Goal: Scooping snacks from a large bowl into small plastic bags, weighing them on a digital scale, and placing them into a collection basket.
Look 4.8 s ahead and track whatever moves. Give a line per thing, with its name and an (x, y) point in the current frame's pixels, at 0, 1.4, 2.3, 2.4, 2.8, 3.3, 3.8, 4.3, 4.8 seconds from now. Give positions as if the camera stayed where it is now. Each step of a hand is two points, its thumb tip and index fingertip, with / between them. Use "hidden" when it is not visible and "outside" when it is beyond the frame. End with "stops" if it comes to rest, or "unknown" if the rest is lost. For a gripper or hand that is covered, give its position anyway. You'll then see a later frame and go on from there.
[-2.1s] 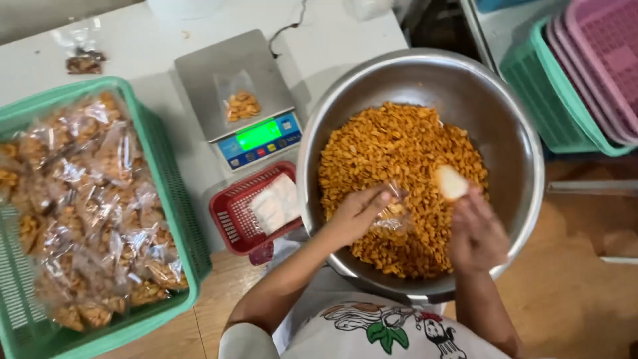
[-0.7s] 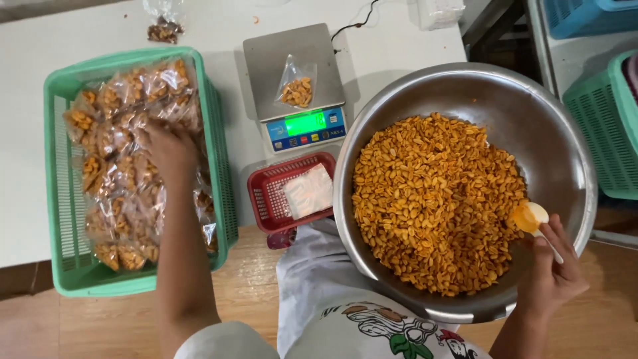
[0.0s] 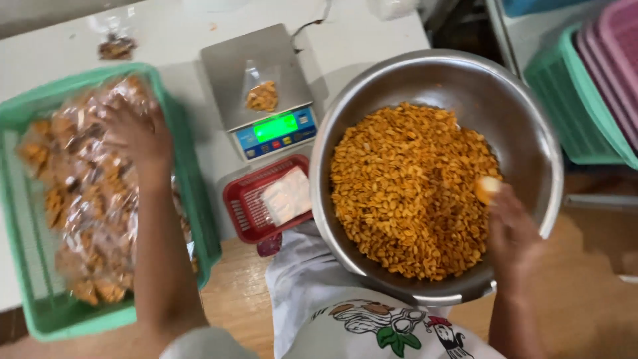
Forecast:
small white plastic scoop: (488, 189) (410, 209) (451, 193) (440, 189) (439, 190) (450, 206) (462, 219) (459, 196) (410, 200)
small clear snack bag: (262, 91) (262, 91) (217, 74) (244, 79) (395, 219) (356, 179) (271, 98) stops
small clear snack bag: hidden (394, 227) (265, 102) (265, 102) (265, 102) (265, 102) (239, 66) (413, 223) (410, 247)
left hand: (151, 105)/(110, 100) (403, 234)/(402, 229) (201, 69)/(178, 70) (214, 81)/(201, 78) (390, 237)/(400, 213) (340, 169)/(347, 159) (226, 65)/(173, 50) (410, 208)/(424, 187) (405, 209)/(432, 224)
right hand: (496, 209)/(498, 196) (443, 229)/(428, 223) (455, 212)/(456, 194) (448, 204)/(445, 190) (457, 206)/(449, 192) (466, 216)/(466, 204) (480, 231)/(481, 218) (470, 208)/(469, 199) (425, 202)/(421, 191)

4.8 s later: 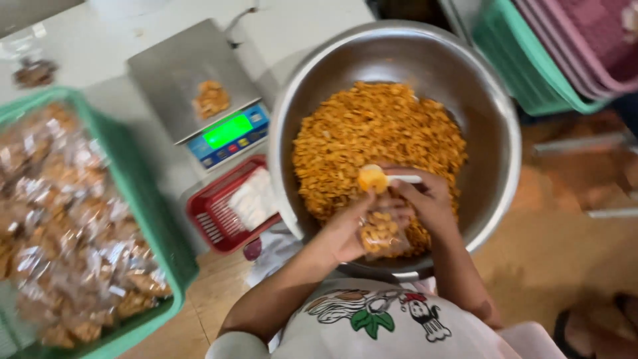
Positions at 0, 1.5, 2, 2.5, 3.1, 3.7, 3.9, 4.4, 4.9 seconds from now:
small white plastic scoop: (375, 179) (406, 153) (477, 166) (478, 155) (487, 163) (488, 159) (460, 167) (542, 157) (422, 187)
small clear snack bag: (382, 227) (335, 174) (214, 87) stops
small clear snack bag: hidden hidden hidden hidden hidden (245, 183) (232, 194) (253, 183) (279, 199)
left hand: (373, 189)/(402, 199) (318, 163)/(326, 161) unknown
right hand: (389, 179)/(385, 169) (417, 174)/(417, 165) (490, 177)/(489, 165) (481, 171)/(475, 164) (496, 173)/(489, 164) (505, 175)/(492, 164) (473, 174)/(466, 162) (547, 174)/(542, 157) (424, 189)/(423, 181)

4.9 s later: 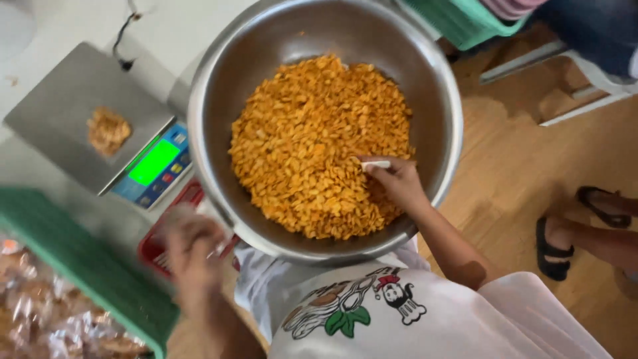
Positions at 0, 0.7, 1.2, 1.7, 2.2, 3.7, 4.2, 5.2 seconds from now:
small white plastic scoop: (365, 165) (298, 203) (331, 162) (375, 136) (386, 139) (337, 170) (334, 170) (390, 110)
small clear snack bag: (106, 129) (106, 129) (106, 129) outside outside hidden hidden hidden
small clear snack bag: (204, 237) (304, 222) (306, 208) (113, 128) (105, 133) (105, 133) (105, 133) outside
small clear snack bag: hidden hidden hidden hidden hidden (313, 216) (309, 203) (105, 137)
left hand: (215, 233)/(217, 232) (309, 211)/(301, 183) (330, 215)/(313, 184) (110, 133)/(83, 126) outside (309, 216)/(313, 213) (321, 203)/(310, 169) outside
right hand: (367, 167)/(364, 158) (330, 217)/(326, 213) (351, 166)/(339, 153) (390, 154)/(390, 140) (398, 150)/(400, 135) (354, 165)/(351, 154) (360, 200)/(351, 189) (402, 125)/(401, 112)

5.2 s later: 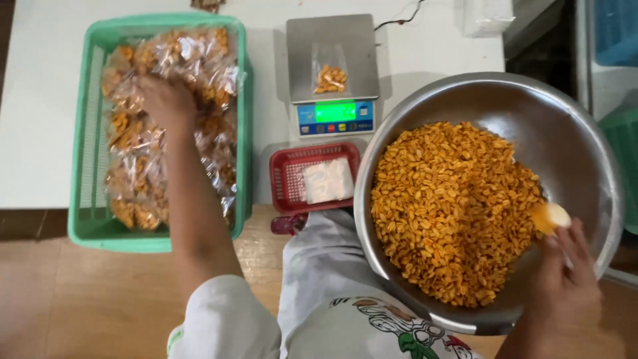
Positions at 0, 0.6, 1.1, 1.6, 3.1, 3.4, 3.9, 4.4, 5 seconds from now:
small white plastic scoop: (551, 218) (474, 193) (464, 178) (446, 221) (496, 215) (456, 177) (455, 185) (458, 203) (450, 206)
small clear snack bag: (330, 74) (330, 74) (330, 74) (330, 74) (315, 73) (339, 50) (420, 215) (316, 73) (332, 74)
small clear snack bag: hidden hidden (299, 159) (406, 240) (298, 50) (331, 77) (331, 77) (305, 49) (416, 209)
left hand: (160, 79)/(146, 74) (324, 180)/(311, 164) (306, 171)/(298, 153) (417, 235)/(417, 230) (296, 40)/(284, 41) (308, 41)/(288, 29) (429, 235)/(437, 205) (308, 47)/(289, 45) (407, 234)/(417, 218)
right hand: (552, 238)/(560, 228) (476, 207)/(476, 198) (475, 189)/(465, 178) (470, 225)/(468, 218) (496, 236)/(502, 225) (464, 197)/(459, 180) (463, 213)/(461, 201) (465, 221)/(460, 212) (467, 219)/(460, 204)

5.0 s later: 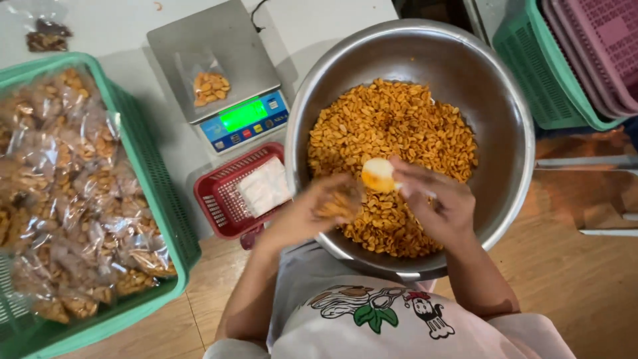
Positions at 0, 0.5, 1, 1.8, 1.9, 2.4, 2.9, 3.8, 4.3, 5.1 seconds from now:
small white plastic scoop: (380, 177) (421, 159) (468, 158) (375, 123) (388, 153) (378, 192) (360, 192) (404, 145) (380, 152) (375, 146)
small clear snack bag: (207, 84) (194, 79) hidden hidden hidden hidden hidden hidden hidden hidden
small clear snack bag: (337, 203) (223, 90) (211, 76) (211, 76) (211, 76) (211, 76) (211, 76) (211, 76) (148, 37) (353, 194)
small clear snack bag: hidden hidden hidden hidden hidden (278, 188) (351, 222) (356, 173) (210, 79) (210, 79)
left hand: (351, 218)/(355, 199) (219, 94)/(237, 90) outside (268, 179)/(253, 169) (264, 176)/(252, 171) (285, 181)/(280, 174) (354, 213)/(355, 184) (345, 152)/(354, 142) (139, 37)/(109, 34) (342, 167)/(350, 157)
right hand: (399, 184)/(388, 171) (435, 180)/(439, 164) (480, 173)/(479, 159) (388, 135)/(385, 136) (404, 163)/(397, 160) (396, 188)/(393, 181) (381, 208)/(368, 198) (415, 171)/(412, 165) (396, 164)/(387, 153) (395, 168)/(391, 161)

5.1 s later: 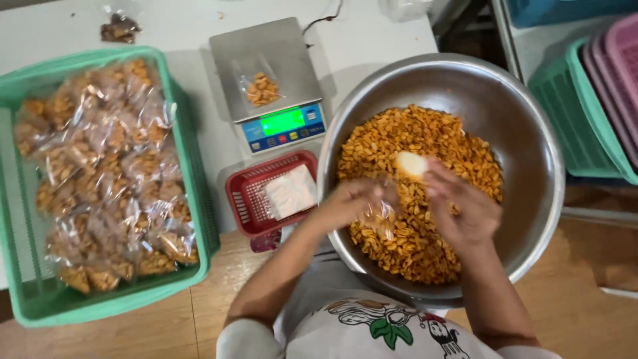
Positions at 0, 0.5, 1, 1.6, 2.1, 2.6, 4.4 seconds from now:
small white plastic scoop: (413, 167) (417, 173) (405, 171) (442, 168) (470, 156) (367, 137) (485, 179)
small clear snack bag: (380, 211) (263, 84) (263, 84) (232, 73) (5, 152) hidden hidden
small clear snack bag: (259, 86) (219, 46) (359, 213) (259, 84) (254, 87) (254, 87) hidden
left hand: (375, 183)/(383, 174) (209, 52)/(176, 45) (367, 230)/(369, 181) (235, 66)/(230, 67) (9, 147)/(18, 144) (290, 173)/(286, 174) (247, 97)/(244, 90)
right hand: (430, 190)/(427, 182) (426, 190)/(423, 175) (424, 178)/(415, 167) (457, 182)/(457, 173) (484, 171)/(487, 159) (394, 150)/(374, 143) (491, 201)/(495, 192)

